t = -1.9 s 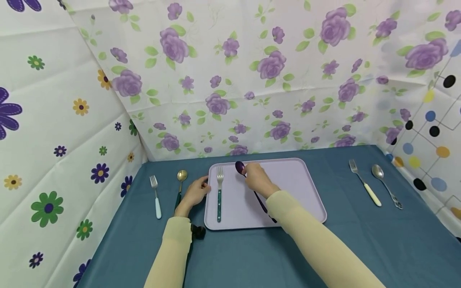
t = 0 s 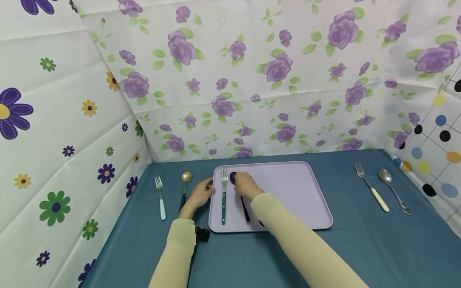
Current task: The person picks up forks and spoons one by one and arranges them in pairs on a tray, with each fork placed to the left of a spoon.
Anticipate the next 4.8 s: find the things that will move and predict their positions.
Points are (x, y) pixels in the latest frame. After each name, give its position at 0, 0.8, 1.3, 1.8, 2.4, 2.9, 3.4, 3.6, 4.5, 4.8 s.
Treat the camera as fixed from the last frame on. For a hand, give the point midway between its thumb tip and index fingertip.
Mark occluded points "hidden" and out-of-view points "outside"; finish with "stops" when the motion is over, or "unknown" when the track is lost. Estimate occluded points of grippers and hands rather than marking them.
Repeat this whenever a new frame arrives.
right hand: (235, 186) (233, 184) (232, 184) (232, 185) (235, 184) (238, 179) (249, 175) (254, 173) (272, 170) (279, 169)

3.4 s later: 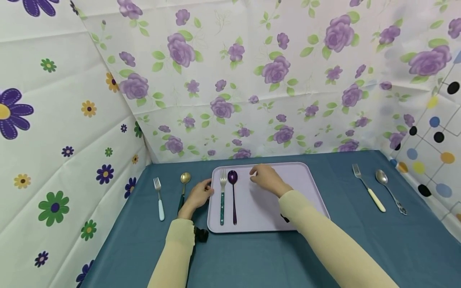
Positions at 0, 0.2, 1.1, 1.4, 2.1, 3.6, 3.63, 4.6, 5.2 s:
right hand: (247, 176) (253, 174) (271, 171) (277, 169) (290, 167) (326, 167) (327, 167) (353, 169) (356, 176)

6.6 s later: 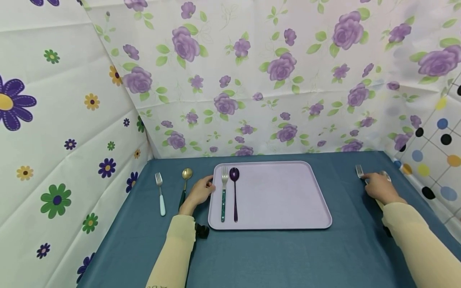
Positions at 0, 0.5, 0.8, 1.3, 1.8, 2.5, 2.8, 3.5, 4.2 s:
cream-handled fork: (371, 190) (372, 190) (371, 190) (373, 189) (366, 185) (356, 181) (353, 181) (347, 180) (341, 180)
right hand: (360, 180) (360, 181) (361, 181) (361, 178) (355, 175) (344, 172) (342, 172) (336, 171) (330, 171)

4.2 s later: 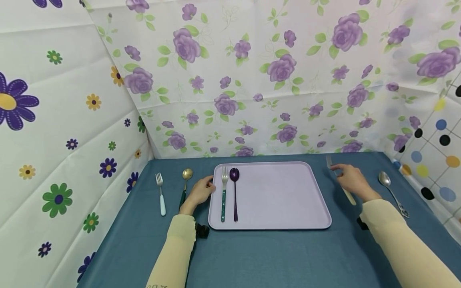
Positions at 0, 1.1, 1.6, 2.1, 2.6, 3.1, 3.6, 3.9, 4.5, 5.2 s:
cream-handled fork: (341, 181) (332, 180) (326, 179) (318, 178) (313, 178) (306, 179) (300, 179) (294, 180) (288, 183) (278, 186)
right hand: (329, 172) (321, 171) (315, 170) (308, 168) (302, 169) (295, 171) (290, 172) (285, 174) (278, 177) (270, 180)

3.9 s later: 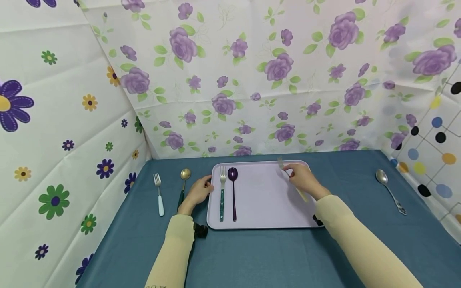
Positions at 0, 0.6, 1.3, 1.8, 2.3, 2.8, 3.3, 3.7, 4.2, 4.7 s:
cream-handled fork: (292, 179) (286, 182) (276, 185) (267, 186) (263, 187) (259, 191) (256, 194) stops
right hand: (283, 173) (277, 176) (268, 179) (259, 180) (255, 181) (253, 184) (252, 187) (250, 188) (250, 189) (251, 184)

